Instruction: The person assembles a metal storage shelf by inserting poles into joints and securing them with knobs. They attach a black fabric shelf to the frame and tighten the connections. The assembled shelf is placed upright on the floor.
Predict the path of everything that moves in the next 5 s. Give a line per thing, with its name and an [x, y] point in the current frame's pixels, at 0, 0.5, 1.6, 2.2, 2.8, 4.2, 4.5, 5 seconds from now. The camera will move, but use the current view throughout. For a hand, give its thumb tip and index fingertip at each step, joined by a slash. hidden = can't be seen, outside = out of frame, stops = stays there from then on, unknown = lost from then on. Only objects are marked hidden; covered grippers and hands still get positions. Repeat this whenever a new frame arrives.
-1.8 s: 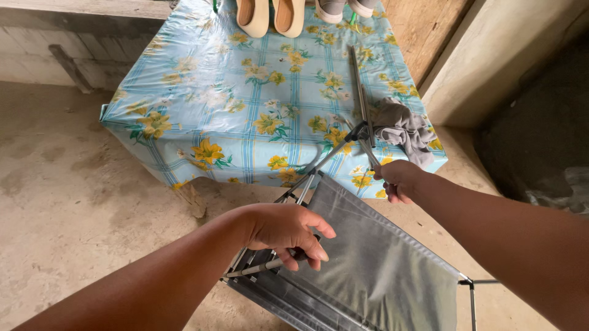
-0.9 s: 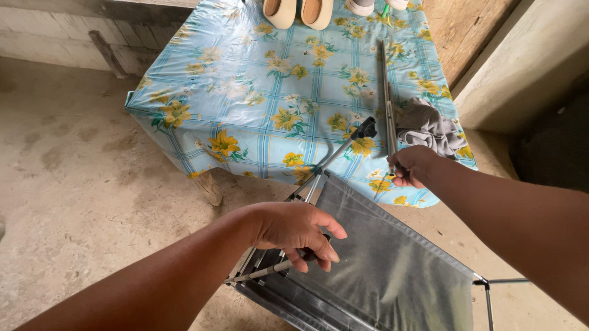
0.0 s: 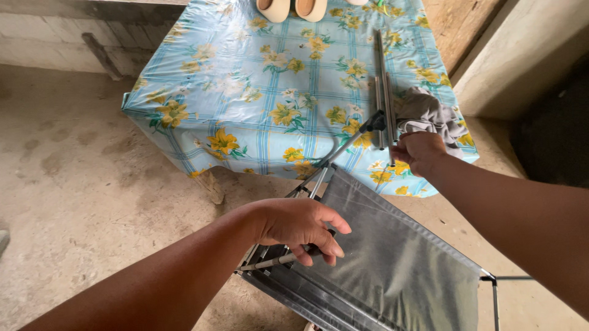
metal shelf rack with fabric tiers: [368, 257] [355, 277] [304, 292] [297, 293] [335, 293] outside outside outside
short metal pole: [389, 124] [374, 113] stops
left hand: [339, 252]/[344, 233] [340, 248]/[346, 231] [334, 241]/[345, 242] [311, 234]/[319, 226] [328, 248]/[315, 235] [354, 290]/[357, 287] [350, 302]/[352, 298] [343, 313]/[351, 306]
right hand: [399, 141]/[399, 136] [377, 189]/[373, 188] [298, 255]/[297, 254] [307, 259]/[307, 262] [342, 269]/[341, 270] [377, 266]/[371, 254] [373, 255]/[374, 243] [371, 251]/[374, 237]

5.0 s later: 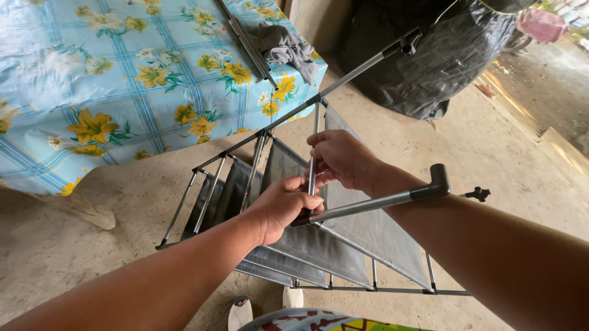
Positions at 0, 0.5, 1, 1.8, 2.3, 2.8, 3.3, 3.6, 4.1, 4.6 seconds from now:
metal shelf rack with fabric tiers: [313, 232] [315, 245] [314, 245] [312, 243] [314, 246] [318, 248] [319, 248] stops
left hand: [319, 200]/[320, 195] [322, 212]/[325, 208] [319, 214]/[321, 207] [328, 216]/[321, 224] [324, 220]/[320, 224] [327, 222]/[326, 225] [330, 223]/[327, 224] [328, 224]/[327, 228] [332, 224]/[329, 225] [328, 232]/[316, 231]
right hand: [314, 151]/[308, 144] [319, 162]/[316, 157] [318, 155]/[312, 161] [326, 149]/[320, 156] [331, 156]/[321, 162] [336, 155]/[327, 160] [337, 155]/[325, 160] [332, 166]/[326, 163] [331, 156]/[321, 159] [337, 160]/[332, 163]

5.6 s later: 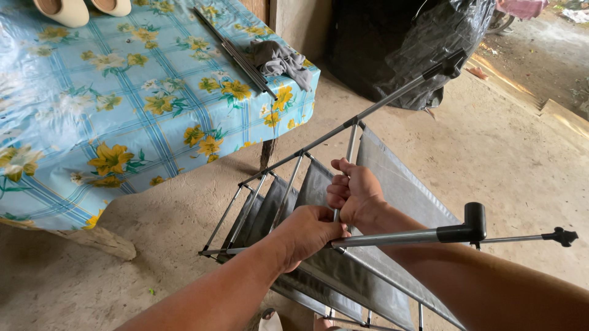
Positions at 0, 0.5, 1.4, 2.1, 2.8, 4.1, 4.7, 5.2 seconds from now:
left hand: [347, 231]/[346, 232] [337, 204]/[344, 223] [340, 217]/[336, 232] [345, 218]/[342, 233] [345, 223]/[343, 238] [345, 219]/[344, 228] stops
right hand: [344, 161]/[336, 166] [356, 159]/[349, 165] [339, 172]/[336, 176] [344, 162]/[337, 167] [343, 164]/[335, 169] [345, 159]/[334, 167] [346, 159]/[347, 166] [347, 153]/[339, 153]

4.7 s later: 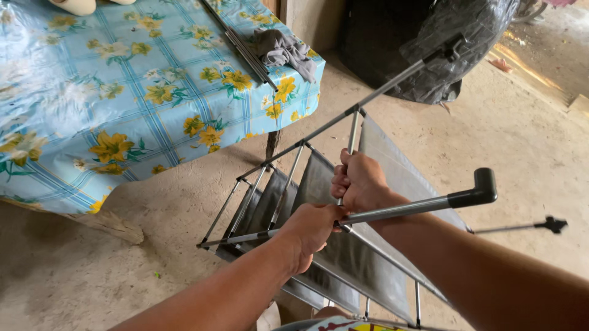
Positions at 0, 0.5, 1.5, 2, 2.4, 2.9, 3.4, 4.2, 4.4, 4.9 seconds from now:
metal shelf rack with fabric tiers: [345, 241] [345, 242] [337, 240] [340, 242] [335, 242] [337, 242] [334, 246] stops
left hand: [345, 209]/[341, 225] [343, 209]/[346, 221] [345, 211]/[344, 223] [342, 210]/[345, 222] [342, 209]/[342, 220] [336, 211]/[340, 220] [342, 214]/[338, 230] [334, 217]/[335, 229] [339, 215]/[338, 234] [330, 215]/[334, 228]
right hand: [344, 152]/[345, 159] [345, 146]/[336, 147] [336, 153]/[336, 161] [343, 145]/[331, 146] [332, 154]/[326, 156] [335, 149]/[324, 150] [337, 151]/[325, 160] [333, 159]/[327, 168] [328, 154]/[319, 165] [337, 149]/[322, 155]

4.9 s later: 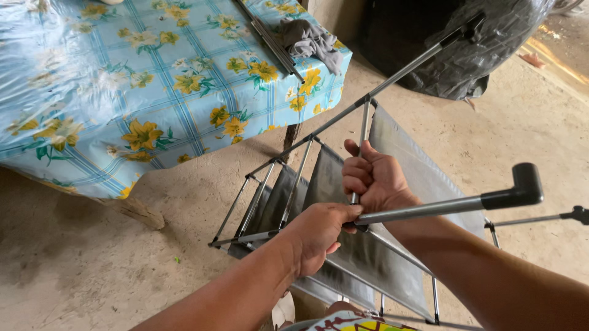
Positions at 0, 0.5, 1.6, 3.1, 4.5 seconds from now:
metal shelf rack with fabric tiers: [357, 241] [359, 237] [353, 224] stops
left hand: [358, 208]/[362, 221] [367, 206]/[367, 219] [369, 196]/[375, 207] [364, 196]/[370, 212] [364, 197]/[372, 211]

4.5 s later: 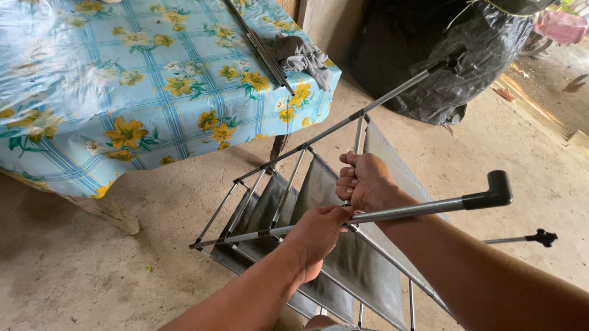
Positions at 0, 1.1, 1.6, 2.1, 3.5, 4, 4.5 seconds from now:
left hand: [353, 209]/[359, 223] [354, 209]/[357, 223] [356, 212]/[360, 215] [354, 212]/[359, 211] [349, 219]/[352, 222] stops
right hand: [352, 159]/[346, 159] [353, 153]/[348, 160] [349, 162]/[349, 165] [353, 164]/[345, 163] [349, 168]/[343, 172] stops

